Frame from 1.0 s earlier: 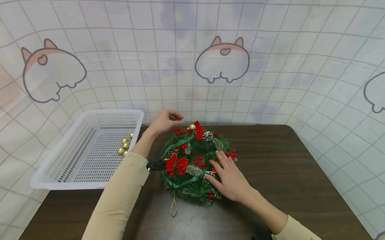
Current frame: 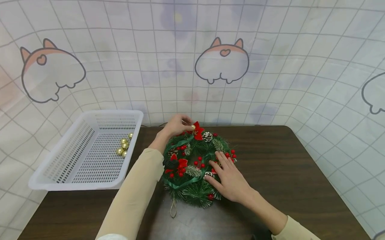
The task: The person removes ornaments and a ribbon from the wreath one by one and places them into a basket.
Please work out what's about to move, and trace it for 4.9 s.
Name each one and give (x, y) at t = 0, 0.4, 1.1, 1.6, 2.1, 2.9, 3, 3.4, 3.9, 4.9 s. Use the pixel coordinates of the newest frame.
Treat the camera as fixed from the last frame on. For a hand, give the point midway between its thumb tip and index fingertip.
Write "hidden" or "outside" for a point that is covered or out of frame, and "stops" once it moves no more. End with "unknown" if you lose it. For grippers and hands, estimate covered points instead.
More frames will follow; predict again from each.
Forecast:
small gold ball ornament: (192, 127) (192, 127) (186, 123) (182, 123) (175, 122) (165, 121) (162, 120) (149, 120) (132, 120) (128, 127)
left hand: (193, 125) (193, 127) (188, 123) (183, 122) (177, 122) (167, 121) (164, 120) (152, 120) (135, 119) (131, 127)

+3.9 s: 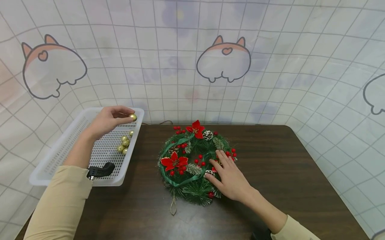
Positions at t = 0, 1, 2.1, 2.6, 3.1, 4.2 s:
small gold ball ornament: (133, 117) (129, 125) (130, 135) hidden hidden hidden
left hand: (136, 117) (132, 125) (131, 131) (136, 129) (143, 137) (166, 168)

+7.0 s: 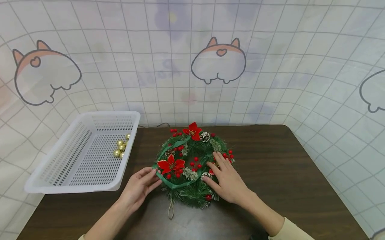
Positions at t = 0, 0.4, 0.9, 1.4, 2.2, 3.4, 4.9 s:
green satin ribbon: (159, 173) (156, 170) (151, 164) (145, 155) (138, 140) (107, 112) hidden
left hand: (159, 169) (155, 164) (150, 156) (143, 148) (129, 134) (97, 100) unknown

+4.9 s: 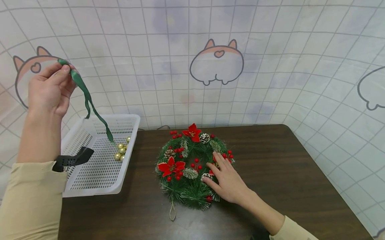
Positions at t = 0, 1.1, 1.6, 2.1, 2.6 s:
green satin ribbon: hidden (99, 106) (110, 118) (117, 126) (121, 134)

